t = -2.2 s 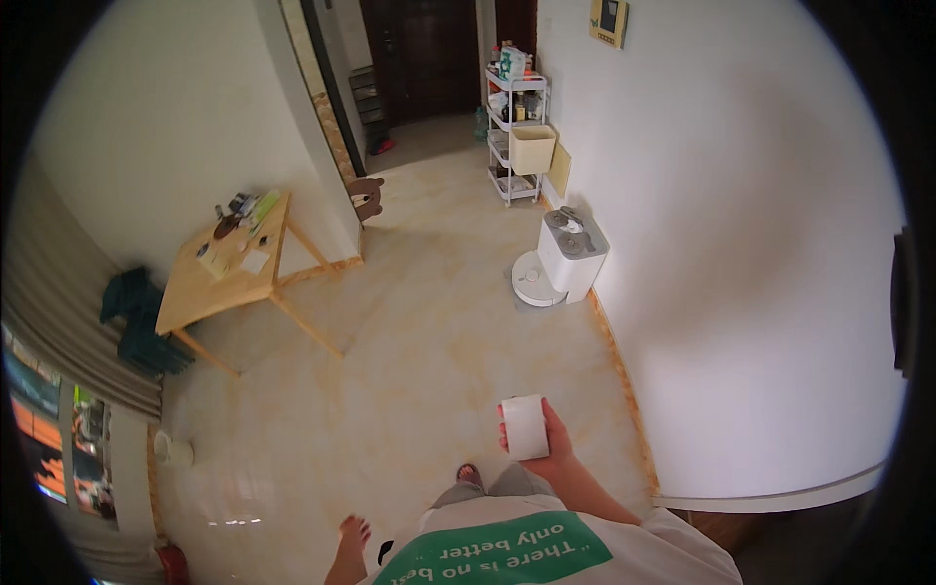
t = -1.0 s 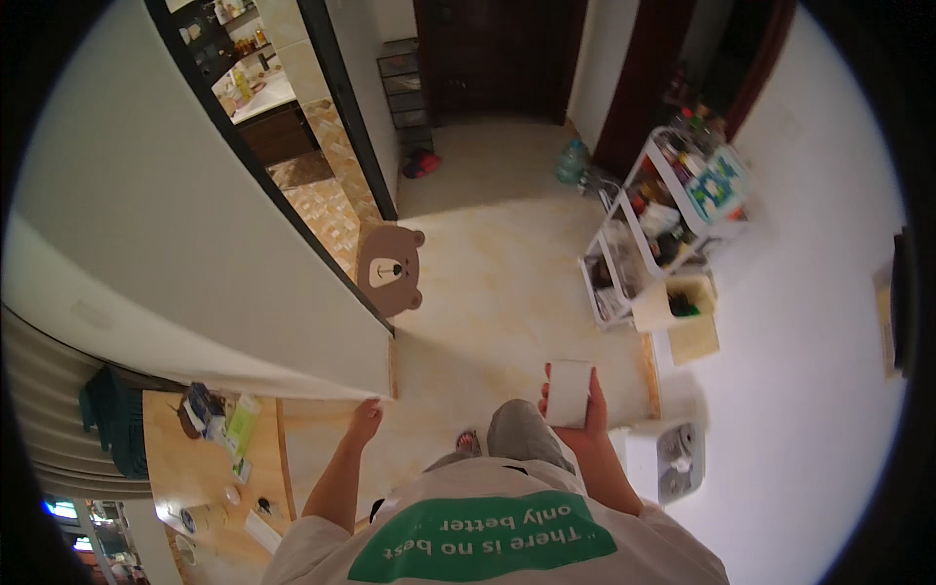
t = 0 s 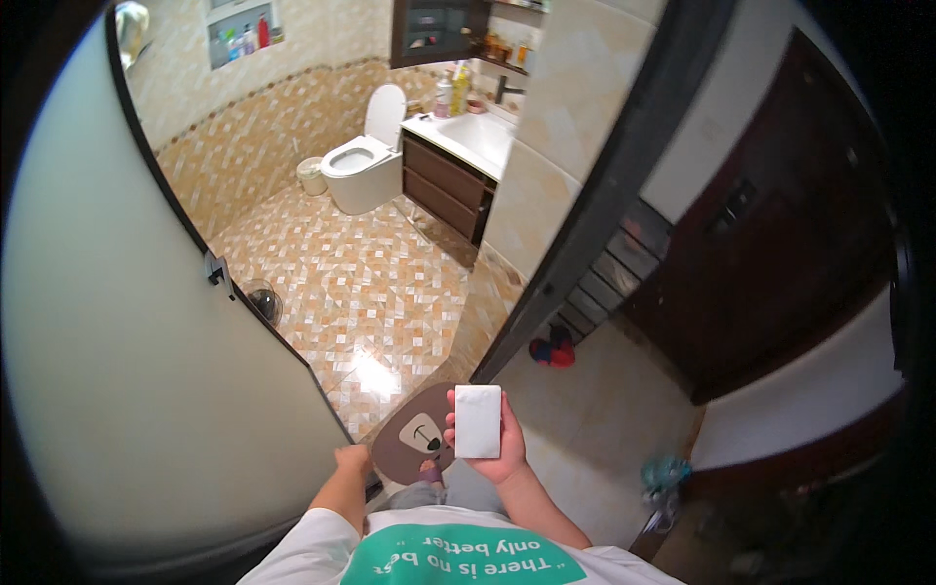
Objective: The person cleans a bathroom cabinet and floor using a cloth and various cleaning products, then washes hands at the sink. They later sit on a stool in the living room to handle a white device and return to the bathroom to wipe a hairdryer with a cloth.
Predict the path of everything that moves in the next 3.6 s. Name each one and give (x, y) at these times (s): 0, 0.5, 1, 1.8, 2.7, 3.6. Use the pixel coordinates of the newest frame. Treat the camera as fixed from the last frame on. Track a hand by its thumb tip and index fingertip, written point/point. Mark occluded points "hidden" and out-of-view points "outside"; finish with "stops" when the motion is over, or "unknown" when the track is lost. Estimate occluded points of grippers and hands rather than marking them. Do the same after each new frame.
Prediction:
white sponge block: (477, 421) (437, 280) (435, 213) (491, 182) (507, 155) (480, 86)
light blue hair dryer: hidden (567, 88) (567, 88) (567, 88) (507, 92) (469, 93)
left hand: (370, 463)/(364, 458) (295, 432)/(282, 430) (316, 327)/(311, 325) (569, 119)/(579, 115) (503, 123)/(511, 119) (469, 117)/(470, 108)
right hand: (506, 393)/(462, 389) (455, 258)/(421, 263) (453, 201)/(429, 201) (514, 189)/(503, 173) (530, 161)/(523, 150) (472, 91)/(478, 82)

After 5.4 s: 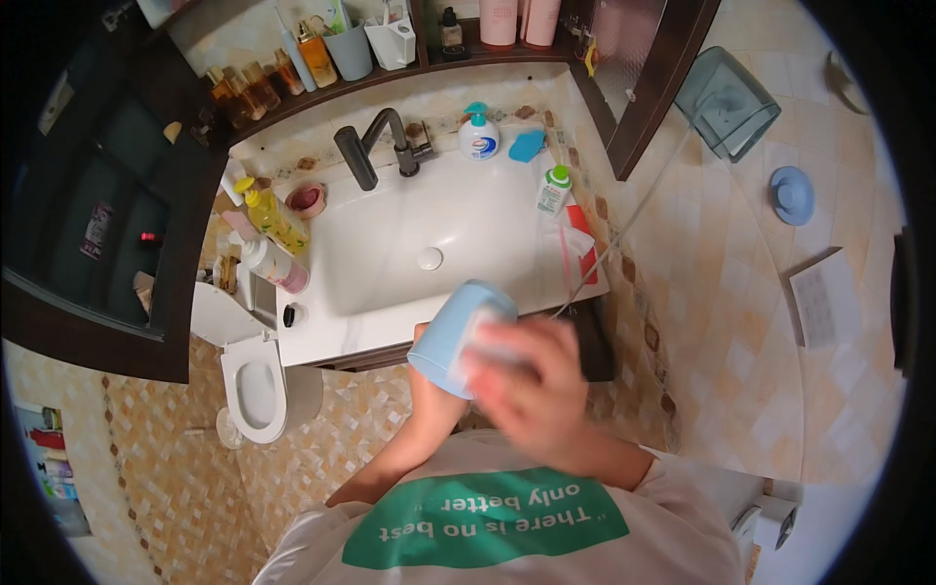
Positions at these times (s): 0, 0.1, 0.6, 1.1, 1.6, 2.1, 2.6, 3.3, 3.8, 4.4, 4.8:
white sponge block: (488, 339) (509, 300) (473, 354) (516, 299) (539, 293) (536, 304) (513, 284) (491, 312) (494, 314) (496, 307) (492, 328)
light blue hair dryer: (453, 342) (454, 338) (445, 328) (444, 331) (438, 325) (432, 316) (428, 302) (463, 364) (476, 371) (489, 368) (511, 391)
left hand: (483, 354)/(466, 331) (483, 353)/(467, 331) (487, 355)/(471, 328) (486, 359)/(479, 345) (470, 349)/(469, 343) (463, 336)/(459, 330) (424, 305)/(443, 311) (482, 399)/(484, 384) (490, 415)/(492, 391) (492, 423)/(489, 388) (501, 451)/(504, 416)
right hand: (481, 371)/(471, 347) (496, 339)/(497, 306) (476, 368)/(471, 347) (496, 337)/(499, 315) (533, 329)/(540, 304) (550, 300)/(542, 268) (501, 316)/(506, 278) (482, 353)/(473, 324) (497, 332)/(483, 315) (512, 313)/(495, 289) (520, 308)/(496, 321)

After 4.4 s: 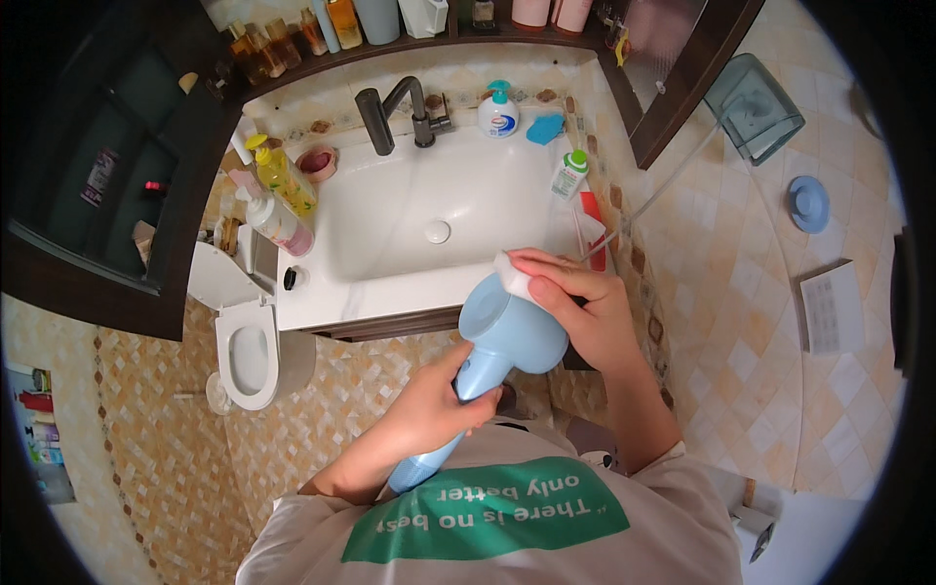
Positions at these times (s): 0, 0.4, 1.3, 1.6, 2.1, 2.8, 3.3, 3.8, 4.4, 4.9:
white sponge block: (515, 276) (507, 299) (505, 271) (464, 282) (390, 295) stops
light blue hair dryer: (502, 339) (524, 364) (426, 335) (339, 389) (326, 466) (312, 396) (259, 472) (274, 528) (284, 509) (264, 502)
left hand: (499, 397)/(497, 361) (507, 427)/(512, 391) (439, 372)/(441, 376) (361, 417)/(367, 410) (363, 469)/(344, 453) (320, 427)/(297, 403) (271, 470)/(272, 467) (270, 522)/(279, 516) (278, 505)/(291, 501) (260, 497)/(273, 492)
right hand: (531, 283)/(516, 258) (539, 281)/(511, 292) (513, 280)/(508, 259) (460, 257)/(456, 256) (389, 307)/(376, 285) (385, 378)/(379, 357) (248, 360)/(242, 352) (241, 217)/(249, 219) (237, 200)/(248, 208) (230, 201)/(230, 205)

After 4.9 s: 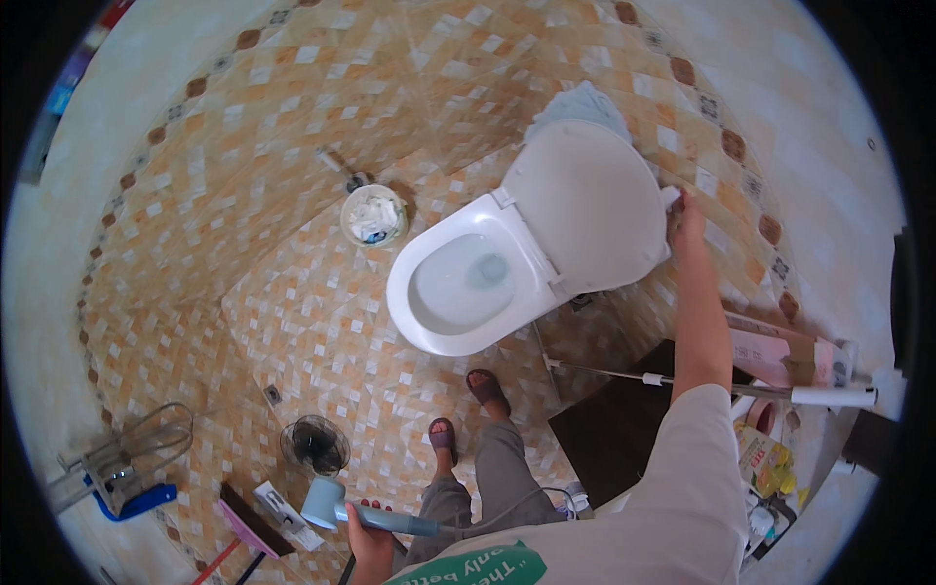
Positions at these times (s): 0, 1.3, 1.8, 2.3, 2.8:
light blue hair dryer: (341, 509) (332, 483) outside outside outside
white tissue: (670, 197) (296, 435) outside outside outside
left hand: (344, 507)/(359, 503) (363, 508)/(367, 495) outside outside outside
right hand: (686, 188)/(677, 182) (347, 496)/(338, 495) outside outside outside

